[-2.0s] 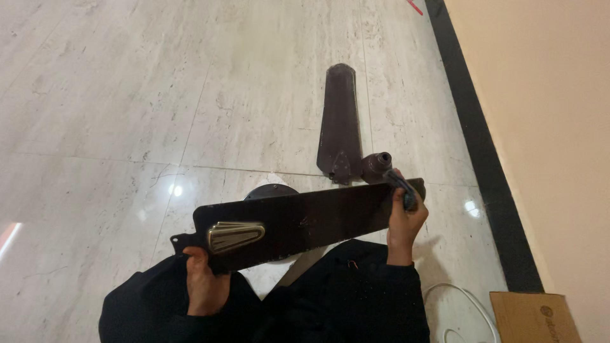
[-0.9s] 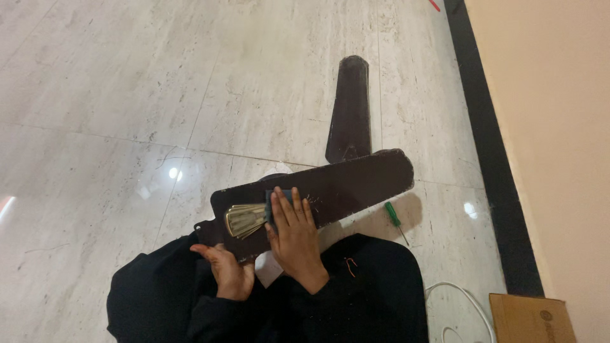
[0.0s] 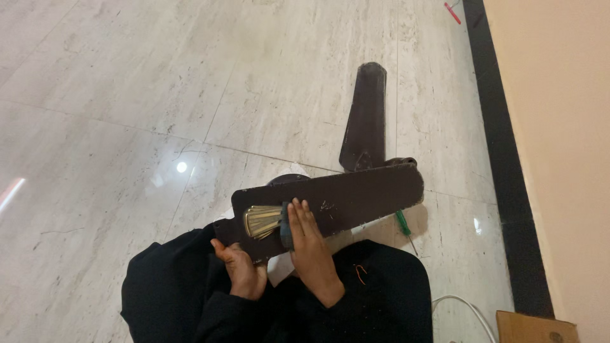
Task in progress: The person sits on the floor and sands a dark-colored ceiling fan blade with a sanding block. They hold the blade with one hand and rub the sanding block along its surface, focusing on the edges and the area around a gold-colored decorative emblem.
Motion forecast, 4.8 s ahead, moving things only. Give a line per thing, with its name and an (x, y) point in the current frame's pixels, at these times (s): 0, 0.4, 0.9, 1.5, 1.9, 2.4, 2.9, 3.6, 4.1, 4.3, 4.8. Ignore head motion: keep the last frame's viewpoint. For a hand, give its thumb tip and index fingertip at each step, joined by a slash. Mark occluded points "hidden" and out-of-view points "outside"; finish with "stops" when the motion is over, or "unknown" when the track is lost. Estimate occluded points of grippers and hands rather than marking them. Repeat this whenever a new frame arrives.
dark fan blade with gold emblem: (325, 207) (335, 224) (336, 227) (336, 226) (340, 224) (337, 227) (335, 231) (336, 227) (333, 224) (332, 228) (334, 231)
blue-gray sanding block: (288, 225) (254, 240) (261, 224) (255, 251) (264, 232) (261, 240) (303, 206) (297, 206) (281, 228) (278, 221) (276, 230)
left hand: (210, 242)/(251, 225) (230, 245)/(265, 227) (235, 236)/(266, 221) (234, 230)/(262, 213) (240, 232)/(268, 211) (232, 230)/(267, 212) (240, 248)/(275, 219) (249, 239)/(267, 215) (235, 238)/(261, 216) (241, 239)/(263, 217) (240, 236)/(265, 216)
right hand: (295, 236)/(292, 203) (257, 245)/(247, 223) (254, 245)/(249, 219) (253, 267)/(245, 252) (258, 241)/(255, 223) (257, 260)/(259, 242) (316, 209)/(309, 200) (286, 228)/(283, 213) (262, 255)/(254, 251) (277, 241)/(276, 226) (270, 255)/(263, 250)

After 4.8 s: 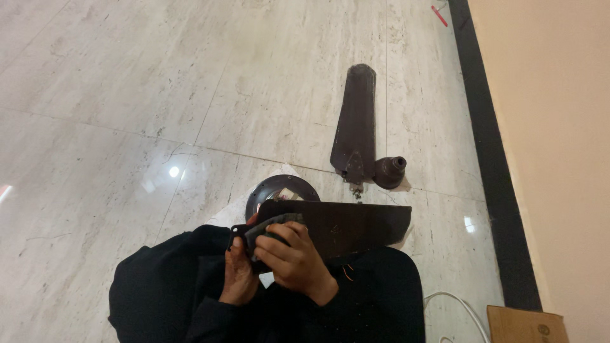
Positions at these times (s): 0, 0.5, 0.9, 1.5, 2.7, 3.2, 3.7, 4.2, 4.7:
dark fan blade with gold emblem: (328, 230) (333, 230) (327, 229) (330, 228) (323, 200) (342, 223) (333, 197) (309, 186) (295, 181)
blue-gray sanding block: (270, 230) (273, 227) (291, 215) (285, 211) (242, 249) (246, 252) (252, 252) (285, 215) (270, 234)
left hand: (234, 237)/(259, 217) (239, 238)/(266, 219) (235, 237)/(257, 216) (235, 241)/(259, 223) (199, 230)/(227, 216) (205, 228)/(238, 219) (206, 232)/(245, 225) (188, 241)/(235, 218) (195, 247)/(239, 228)
right hand: (264, 255)/(257, 250) (263, 244)/(266, 236) (284, 225)/(290, 214) (263, 246)/(262, 205) (237, 275)/(224, 260) (232, 276)/(224, 261) (243, 275)/(234, 270) (267, 250)/(272, 219) (247, 273)/(246, 248)

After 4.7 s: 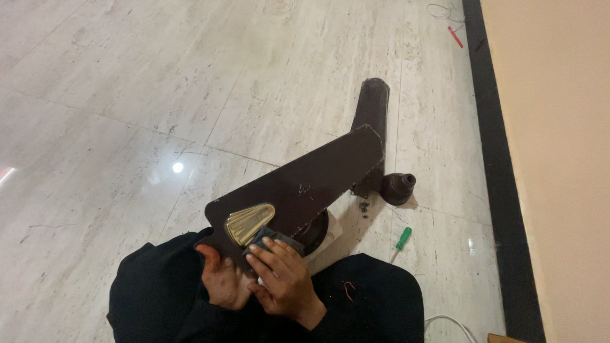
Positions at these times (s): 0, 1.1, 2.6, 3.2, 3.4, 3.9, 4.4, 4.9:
dark fan blade with gold emblem: (301, 191) (318, 214) (343, 248) (325, 228) (324, 225) (335, 237) (330, 230) (330, 230)
blue-gray sanding block: (274, 243) (238, 264) (267, 244) (281, 234) (274, 242) (263, 237) (303, 226) (301, 226)
left hand: (197, 250)/(242, 234) (194, 248)/(237, 231) (272, 250)/(278, 239) (229, 251)/(257, 240) (236, 249)/(262, 237) (243, 247)/(267, 242) (232, 241)/(268, 233) (235, 242)/(267, 237)
right hand: (249, 282)/(249, 256) (245, 284)/(233, 265) (271, 260)/(261, 242) (278, 247)/(280, 227) (266, 262)/(270, 227) (242, 263)/(240, 220) (277, 240)/(289, 219) (280, 240)/(283, 228)

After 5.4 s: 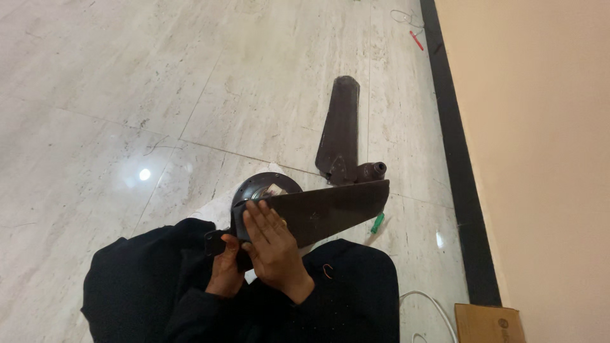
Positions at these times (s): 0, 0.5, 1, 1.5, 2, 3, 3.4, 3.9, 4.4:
dark fan blade with gold emblem: (308, 218) (310, 208) (306, 202) (302, 204) (296, 191) (297, 185) (305, 199) (313, 204) (296, 192)
blue-gray sanding block: (253, 218) (305, 191) (278, 207) (302, 196) (297, 205) (273, 212) (263, 221) (245, 226) (272, 221)
left hand: (226, 237)/(250, 228) (208, 236)/(249, 227) (198, 230)/(234, 220) (210, 230)/(241, 223) (181, 231)/(221, 216) (182, 228)/(221, 212) (194, 230)/(232, 219) (200, 230)/(233, 220) (188, 230)/(223, 214)
right hand: (242, 241)/(244, 210) (295, 207)/(303, 180) (259, 249)/(270, 199) (285, 224)/(296, 182) (273, 231)/(292, 194) (259, 230)/(258, 206) (255, 237)/(261, 208) (234, 248)/(226, 226) (253, 237)/(267, 210)

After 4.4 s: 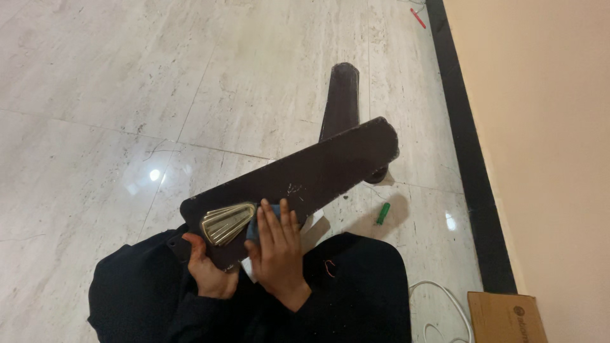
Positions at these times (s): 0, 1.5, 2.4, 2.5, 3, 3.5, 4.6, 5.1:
dark fan blade with gold emblem: (292, 190) (288, 187) (293, 192) (292, 188) (287, 194) (291, 197) (313, 219) (290, 194)
blue-gray sanding block: (266, 221) (259, 228) (228, 246) (232, 247) (236, 246) (232, 242) (243, 223) (220, 252)
left hand: (184, 234)/(218, 216) (181, 238)/(214, 219) (180, 238)/(219, 222) (176, 237)/(217, 219) (173, 240)/(212, 223) (174, 243)/(217, 224) (200, 248)/(233, 231) (176, 249)/(214, 231)
right hand: (248, 239)/(261, 209) (259, 248)/(246, 241) (233, 271)/(220, 266) (237, 270)/(224, 268) (240, 263)/(230, 260) (236, 265)/(222, 260) (231, 243)/(223, 229) (219, 281)/(203, 266)

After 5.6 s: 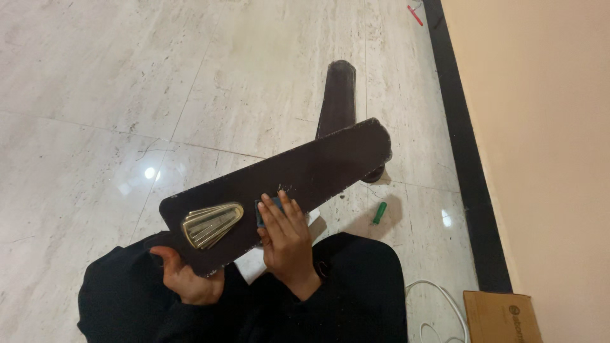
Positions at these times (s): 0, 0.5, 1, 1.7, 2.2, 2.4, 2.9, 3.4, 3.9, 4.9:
dark fan blade with gold emblem: (280, 188) (275, 186) (285, 193) (279, 196) (258, 194) (255, 192) (275, 202) (271, 200) (268, 196) (273, 202)
blue-gray sanding block: (271, 211) (219, 248) (283, 213) (250, 227) (297, 205) (284, 229) (299, 197) (303, 206) (269, 214) (263, 211)
left hand: (152, 248)/(196, 224) (145, 251)/(186, 229) (161, 234)/(195, 214) (185, 250)/(200, 219) (167, 252)/(174, 217) (177, 255)/(182, 223) (194, 256)/(202, 222) (194, 257)/(201, 224) (189, 258)/(199, 223) (193, 261)/(205, 230)
right hand: (260, 226)/(262, 204) (208, 289)/(201, 258) (273, 222)/(268, 216) (250, 247)/(239, 240) (298, 218)/(284, 205) (281, 233)/(292, 208) (271, 225)/(284, 200) (277, 224)/(284, 207) (248, 258)/(256, 218) (242, 258)/(258, 206)

